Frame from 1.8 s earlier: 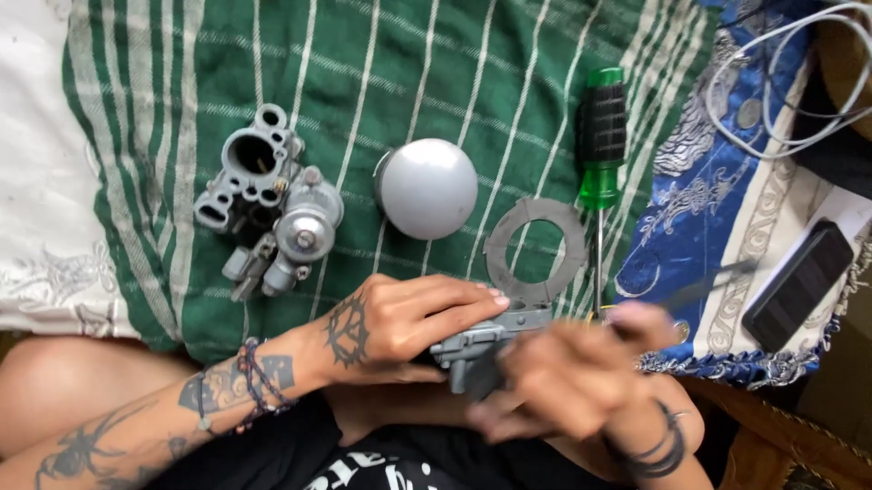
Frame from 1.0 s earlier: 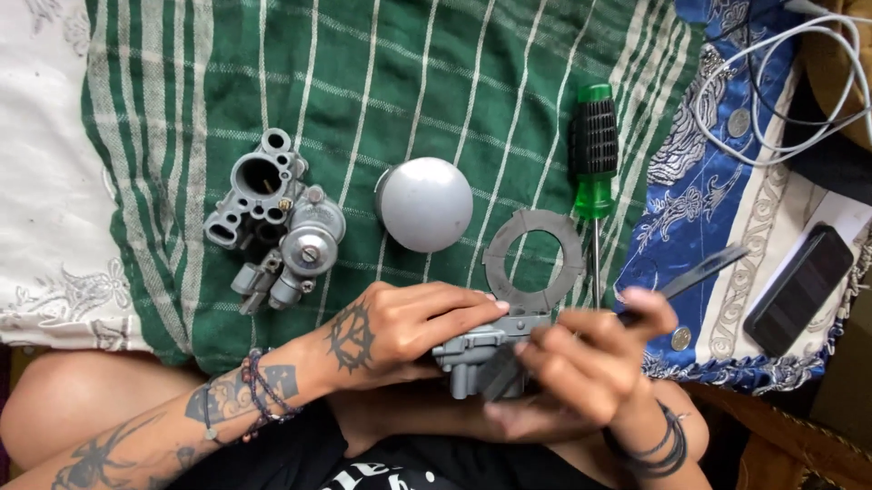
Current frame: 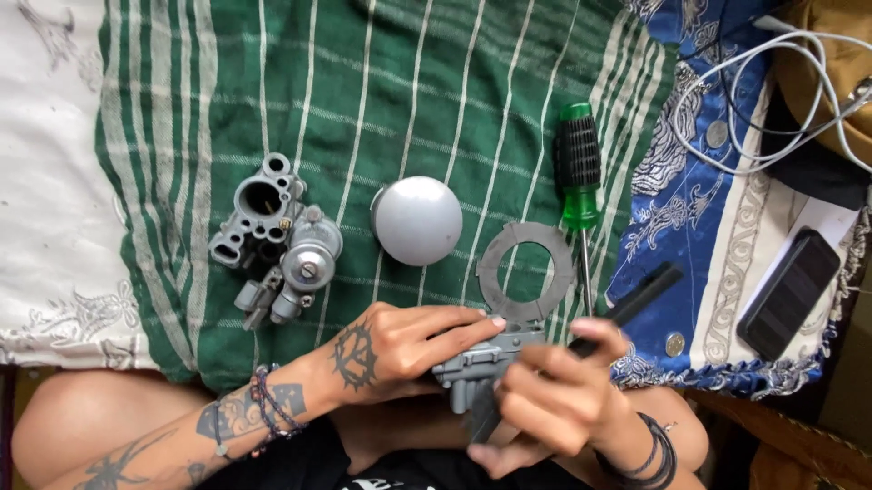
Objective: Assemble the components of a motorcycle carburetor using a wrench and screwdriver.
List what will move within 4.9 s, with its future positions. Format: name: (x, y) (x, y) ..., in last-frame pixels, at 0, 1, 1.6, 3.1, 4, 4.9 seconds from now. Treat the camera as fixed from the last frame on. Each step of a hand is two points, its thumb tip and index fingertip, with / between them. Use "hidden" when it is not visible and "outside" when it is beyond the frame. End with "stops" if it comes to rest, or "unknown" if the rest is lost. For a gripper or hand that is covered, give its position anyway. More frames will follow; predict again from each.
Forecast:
gray metal carburetor: (481, 367) (483, 348) (470, 331) stops
black cleaning brush: (582, 346) (622, 303) (601, 278) (589, 268) (590, 272) (590, 275)
left hand: (471, 379)/(496, 324) (475, 377)/(485, 302) (469, 356)/(462, 289) (478, 376)/(470, 293) stops
right hand: (480, 452)/(534, 415) (532, 391)/(553, 331) (525, 326)/(555, 304) (517, 360)/(549, 320) (520, 363)/(550, 321) (518, 371)/(548, 328)

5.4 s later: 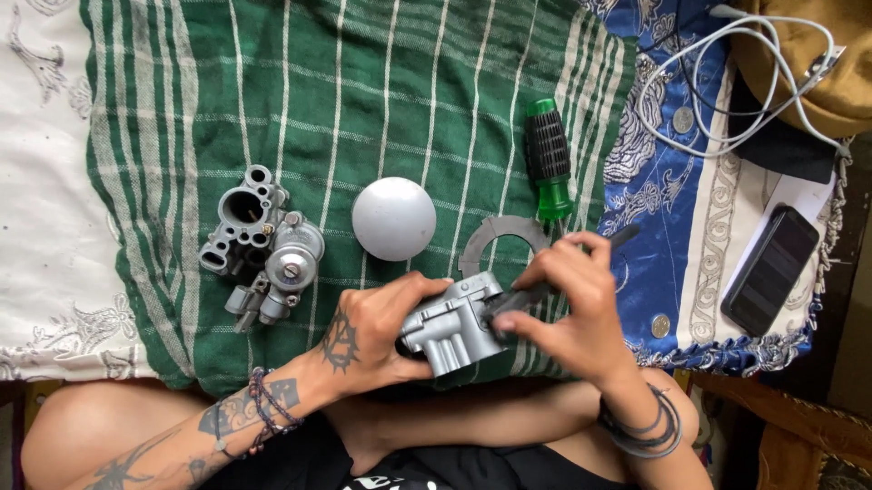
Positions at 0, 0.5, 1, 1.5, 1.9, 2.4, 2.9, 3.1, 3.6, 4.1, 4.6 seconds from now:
black cleaning brush: (560, 272) (575, 292) (588, 300) (593, 302) (581, 294) (582, 298) (554, 309) (577, 307) (589, 289) (600, 301) (577, 288)
left hand: (464, 369)/(449, 289) (461, 370)/(447, 298) (460, 369)/(448, 295) (458, 378)/(450, 297) (463, 384)/(452, 305) (460, 380)/(451, 306) (462, 375)/(450, 301) (464, 369)/(448, 302) (452, 362)/(444, 281) (454, 359)/(445, 270) (465, 365)/(453, 273)
right hand: (489, 332)/(518, 292) (485, 370)/(536, 341) (445, 352)/(501, 319) (457, 382)/(526, 354) (452, 386)/(510, 338) (430, 351)/(502, 325) (419, 392)/(471, 352) (449, 390)/(509, 348) (484, 367)/(535, 332) (475, 386)/(520, 340) (488, 339)/(527, 298)

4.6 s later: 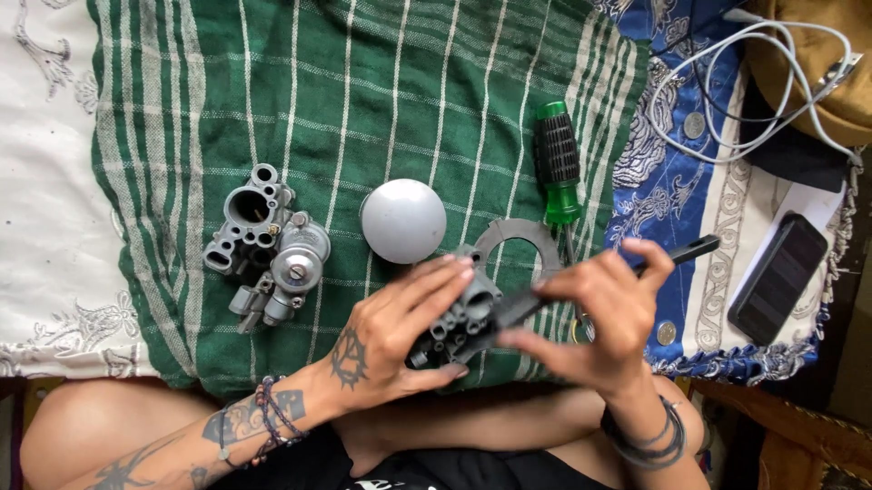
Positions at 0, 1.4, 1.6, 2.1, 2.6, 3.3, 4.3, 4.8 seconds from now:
gray metal carburetor: (458, 316) (462, 308) (462, 308) (465, 309) (461, 310) (461, 307) (459, 298) (453, 300)
black cleaning brush: (589, 289) (564, 300) (548, 318) (565, 306) (582, 296) (605, 278) (565, 287) (567, 288)
left hand: (473, 364)/(463, 271) (474, 367)/(473, 275) (463, 350)/(472, 278) (468, 354)/(475, 278) (477, 360)/(472, 275) (481, 361)/(472, 274) (457, 344)/(460, 257) (455, 348)/(460, 249)
right hand: (498, 338)/(537, 297) (442, 364)/(488, 319) (425, 383)/(473, 333) (453, 381)/(503, 333) (468, 360)/(530, 324) (485, 325)/(537, 289) (482, 330)/(508, 304) (474, 333)/(514, 310)

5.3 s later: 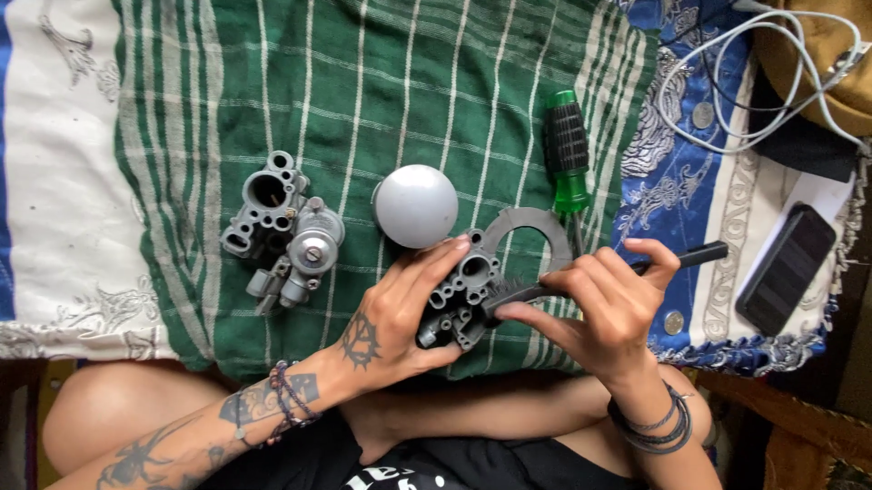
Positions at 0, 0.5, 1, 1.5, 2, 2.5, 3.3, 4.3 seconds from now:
black cleaning brush: (605, 275) (587, 301) (578, 347) (545, 387) (576, 379) (517, 377) (565, 390) (555, 372)
left hand: (467, 343)/(468, 247) (454, 343)/(470, 257) (454, 351)/(464, 260) (456, 361)/(458, 265) (475, 355)/(468, 255) (473, 349)/(451, 253) (463, 339)/(454, 247) (450, 338)/(459, 250)
right hand: (497, 307)/(546, 287) (476, 343)/(539, 331) (559, 326)/(545, 361) (486, 334)/(487, 370) (600, 395)/(536, 322) (488, 389)/(490, 366) (576, 416)/(592, 397) (516, 372)/(550, 360)

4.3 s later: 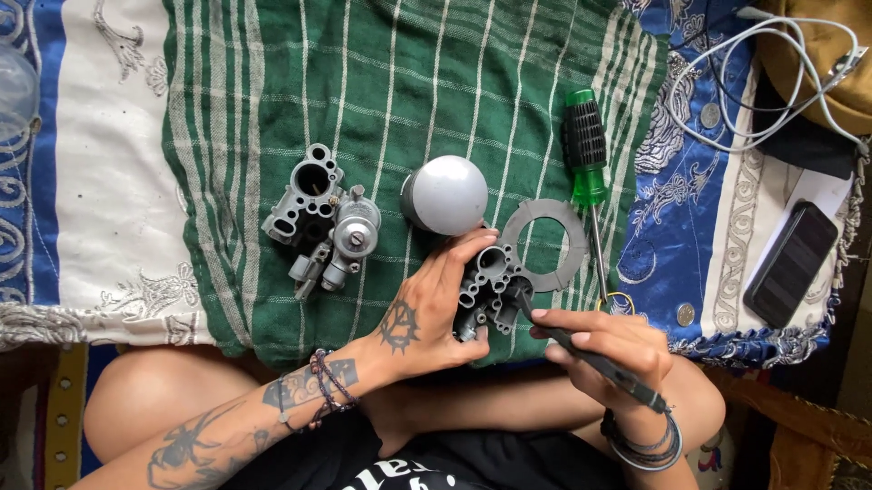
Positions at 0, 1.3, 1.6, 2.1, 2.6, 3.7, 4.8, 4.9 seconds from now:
black cleaning brush: (589, 355) (568, 374) (569, 370) (555, 340) (558, 329) (610, 300) (658, 297) (657, 280)
right hand: (549, 356)/(584, 343) (550, 403)/(543, 352) (550, 390)/(543, 346) (569, 355)/(549, 357) (562, 337)/(545, 319) (588, 264)/(577, 288) (603, 290)/(629, 284) (637, 287)/(646, 279)

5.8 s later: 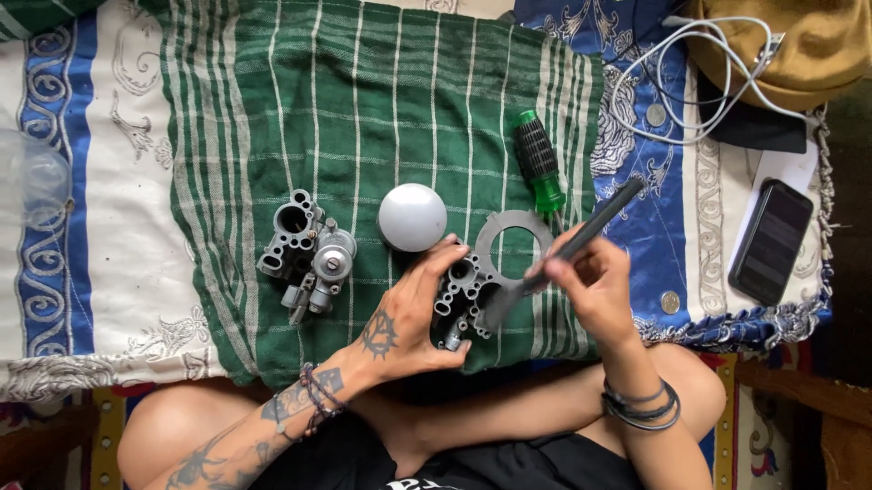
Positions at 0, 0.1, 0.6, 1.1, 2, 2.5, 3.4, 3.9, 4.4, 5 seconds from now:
gray metal carburetor: (465, 298) (467, 299) (463, 311) (489, 317) (481, 306) (480, 303) stops
gray metal carburetor: (307, 256) (307, 256) (307, 256) (307, 256) (307, 256) (307, 256) (307, 256) (323, 242) (365, 300) (370, 296)
black cleaning brush: (570, 248) (606, 234) (533, 346) (512, 315) (557, 290) (557, 283) (607, 245) (577, 245) (576, 250) (557, 244)
left hand: (468, 344)/(466, 251) (471, 344)/(464, 251) (494, 353)/(457, 277) (471, 366)/(474, 343) (484, 349)/(481, 261) (476, 346)/(478, 253) (490, 379)/(482, 269) (359, 271)/(330, 210) (299, 289)/(355, 258) (324, 260)/(364, 252)
right hand: (536, 259)/(545, 256) (591, 224)/(579, 232) (518, 293)/(466, 290) (508, 338)/(474, 289) (548, 295)/(520, 275) (528, 304)/(517, 286) (580, 242)/(556, 252) (556, 254)/(541, 257) (552, 256)/(531, 259) (535, 249)/(522, 245)

